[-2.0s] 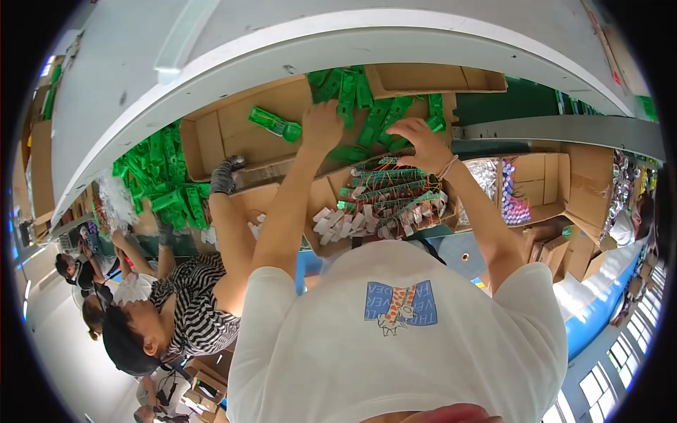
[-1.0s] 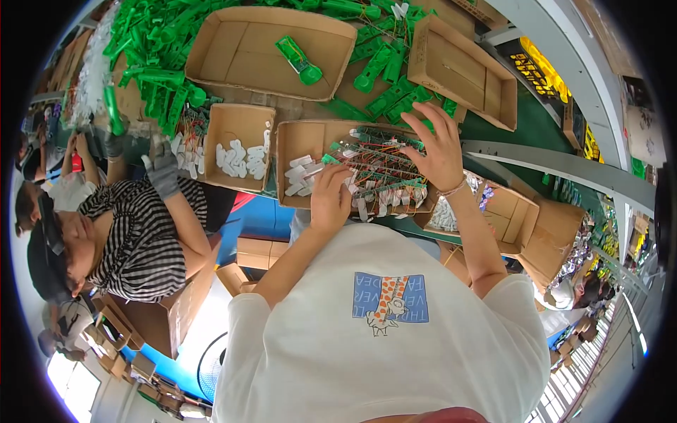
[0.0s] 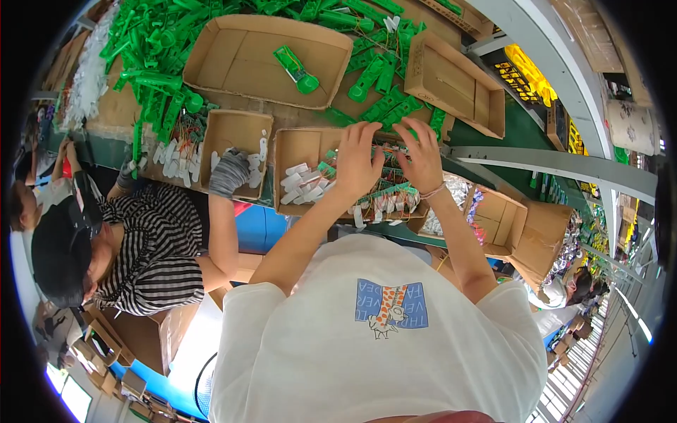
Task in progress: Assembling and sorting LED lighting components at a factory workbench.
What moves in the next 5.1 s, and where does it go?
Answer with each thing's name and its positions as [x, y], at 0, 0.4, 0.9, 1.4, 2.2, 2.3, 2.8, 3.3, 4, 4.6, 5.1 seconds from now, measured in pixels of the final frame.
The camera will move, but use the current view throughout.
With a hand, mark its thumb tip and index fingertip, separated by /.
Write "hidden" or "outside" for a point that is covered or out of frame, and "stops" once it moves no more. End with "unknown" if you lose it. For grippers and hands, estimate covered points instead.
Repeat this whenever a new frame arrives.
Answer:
shallow rectangular cardboard tray: [455, 84] [455, 84] [455, 84] [455, 84] [469, 98] [469, 107] [452, 85] [403, 79] stops
green circuit board strip with wired LEDs: hidden hidden hidden hidden hidden hidden hidden [343, 146] [410, 190] [426, 215] [432, 208]
left hand: [378, 148]/[379, 127] [382, 146]/[384, 134] [388, 158]/[394, 149] [389, 169]/[396, 154] [367, 47]/[369, 43] [372, 36]/[371, 33] outside [296, 179]/[315, 179] [367, 182]/[383, 162] [377, 224]/[376, 223] [386, 220]/[401, 208]
right hand: [402, 151]/[398, 126] [397, 151]/[400, 127] [392, 171]/[415, 121] [397, 172]/[391, 107] [452, 106]/[455, 95] [450, 115]/[452, 107] [408, 102]/[410, 93] [396, 173]/[396, 151] [416, 205]/[430, 169] [437, 220]/[454, 200] [450, 212]/[463, 200]

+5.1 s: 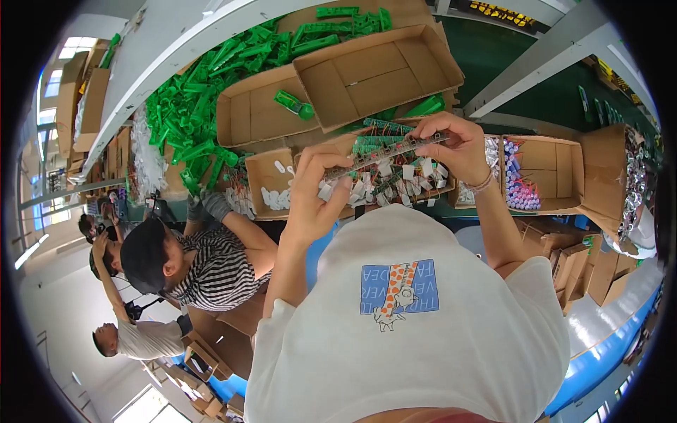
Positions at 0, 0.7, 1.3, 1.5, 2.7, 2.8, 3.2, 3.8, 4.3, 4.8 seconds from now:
shallow rectangular cardboard tray: [377, 76] [377, 76] [377, 76] [377, 76] [377, 76] [377, 76] [377, 76] [377, 76] [380, 78] [416, 61]
green circuit board strip with wired LEDs: [387, 154] [371, 159] [381, 131] [378, 126] [375, 121] [378, 129] [361, 138] [354, 71] [356, 78] [389, 58]
left hand: [345, 178]/[345, 162] [350, 175]/[352, 148] [346, 156]/[347, 119] [342, 145]/[357, 124] [326, 134]/[331, 129] [342, 129]/[356, 125] [341, 139]/[345, 126] [333, 58]/[331, 52] [292, 142]/[291, 135] [274, 146]/[273, 141]
right hand: [419, 155]/[423, 137] [374, 164]/[371, 141] [391, 131]/[389, 122] [393, 120]/[392, 121] [365, 116]/[370, 116] [367, 111]/[369, 120] [344, 120]/[346, 115] [346, 45]/[337, 47] [405, 116]/[395, 112] [423, 96]/[416, 92]

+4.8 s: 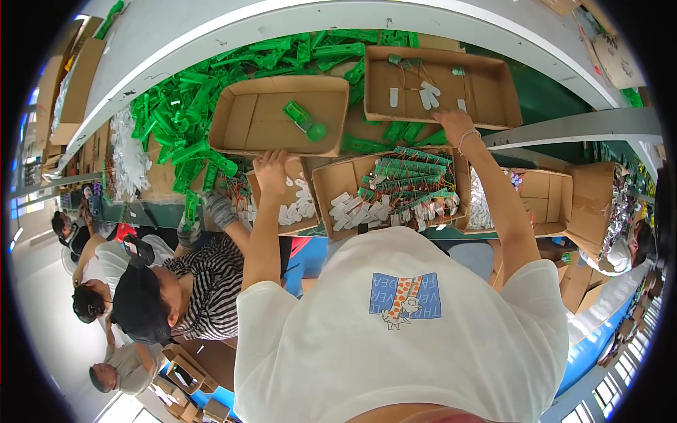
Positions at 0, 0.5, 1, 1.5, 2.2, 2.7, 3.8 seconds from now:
shallow rectangular cardboard tray: [441, 87] [424, 102] stops
green circuit board strip with wired LEDs: [418, 80] [406, 97] stops
green circuit board strip with wired LEDs: hidden hidden [421, 182] [479, 231] [450, 212] [464, 214] [435, 242]
left hand: [285, 157]/[285, 151] [313, 161]/[316, 150] [395, 184]/[394, 173] [393, 209]/[402, 202] [377, 216]/[379, 203] [398, 217]/[403, 202] [393, 213]/[405, 188]
right hand: [445, 123]/[438, 118] [417, 140]/[411, 133] [424, 173]/[425, 165] [451, 182]/[461, 169] [439, 202]/[435, 188] [440, 202]/[452, 176] [439, 197]/[428, 196]

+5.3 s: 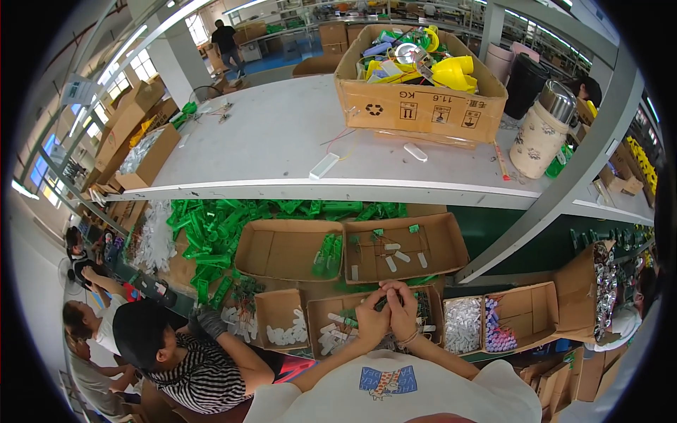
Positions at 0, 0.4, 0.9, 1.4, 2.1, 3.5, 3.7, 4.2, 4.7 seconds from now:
green circuit board strip with wired LEDs: [385, 301] [378, 235] [389, 243] [389, 243] [389, 243] [389, 243] hidden hidden hidden
green circuit board strip with wired LEDs: hidden hidden [377, 343] [376, 309] [382, 303] [381, 305] [390, 306] [377, 305] [383, 314]
left hand: [392, 299]/[390, 290] [348, 226]/[341, 206] [372, 348]/[370, 338] [357, 320]/[359, 306] [349, 309]/[346, 295] [360, 321]/[365, 312] [375, 326]/[379, 315] [364, 301]/[371, 298] [366, 294]/[377, 294]
right hand: [390, 291]/[385, 286] [405, 219]/[410, 214] [389, 350]/[386, 339] [392, 316]/[392, 305] [397, 308]/[402, 293] [402, 314]/[405, 305] [413, 311]/[413, 297] [404, 299]/[393, 296] [390, 297]/[382, 300]

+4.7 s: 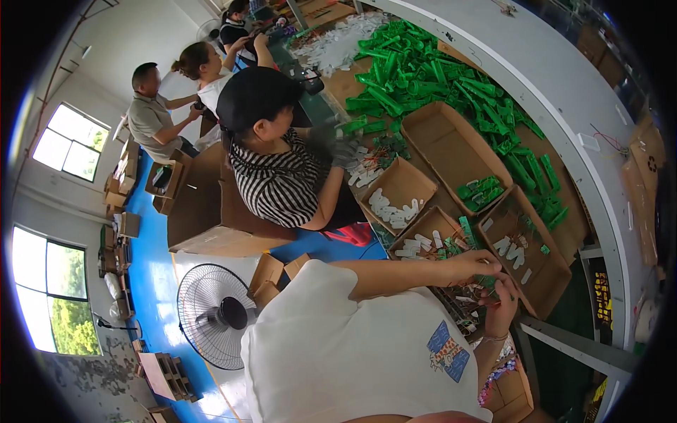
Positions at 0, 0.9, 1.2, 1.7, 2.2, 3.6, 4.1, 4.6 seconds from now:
green circuit board strip with wired LEDs: [487, 283] [505, 290] [516, 292] [546, 237] [541, 246] [541, 246] [541, 246] hidden
green circuit board strip with wired LEDs: hidden hidden hidden hidden [442, 293] [491, 289] [495, 293] [482, 284]
left hand: [493, 255]/[497, 264] [497, 299]/[505, 291] [510, 296]/[518, 289] [534, 208]/[540, 183] [433, 281]/[442, 278] [463, 274]/[476, 269] [469, 282]/[484, 278] [461, 277]/[469, 273]
right hand: [505, 279]/[496, 273] [512, 303]/[507, 293] [527, 300]/[527, 289] [571, 254]/[575, 253] [441, 312]/[449, 304] [490, 302]/[504, 293] [498, 303]/[513, 295] [489, 302]/[493, 298]

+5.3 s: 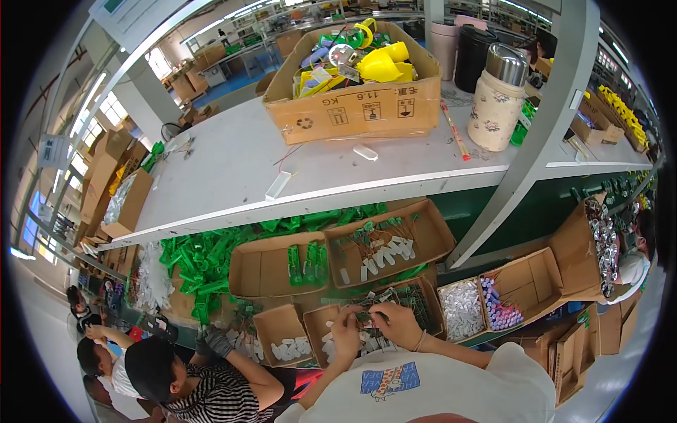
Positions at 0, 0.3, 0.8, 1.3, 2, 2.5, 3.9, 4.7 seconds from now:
green circuit board strip with wired LEDs: [364, 315] [369, 307] [367, 302] [365, 322] [357, 304] [374, 241] stops
left hand: [355, 315]/[363, 311] [354, 311]/[361, 304] [369, 310]/[371, 303] [375, 322]/[372, 315] [340, 297]/[336, 290] [358, 228]/[350, 219] [360, 323]/[369, 317] [351, 321]/[349, 305]
right hand: [374, 319]/[373, 314] [384, 303]/[383, 299] [377, 300]/[378, 293] [376, 310]/[365, 304] [378, 326]/[375, 310] [382, 234]/[384, 225] [403, 324]/[402, 316] [419, 319]/[418, 312]

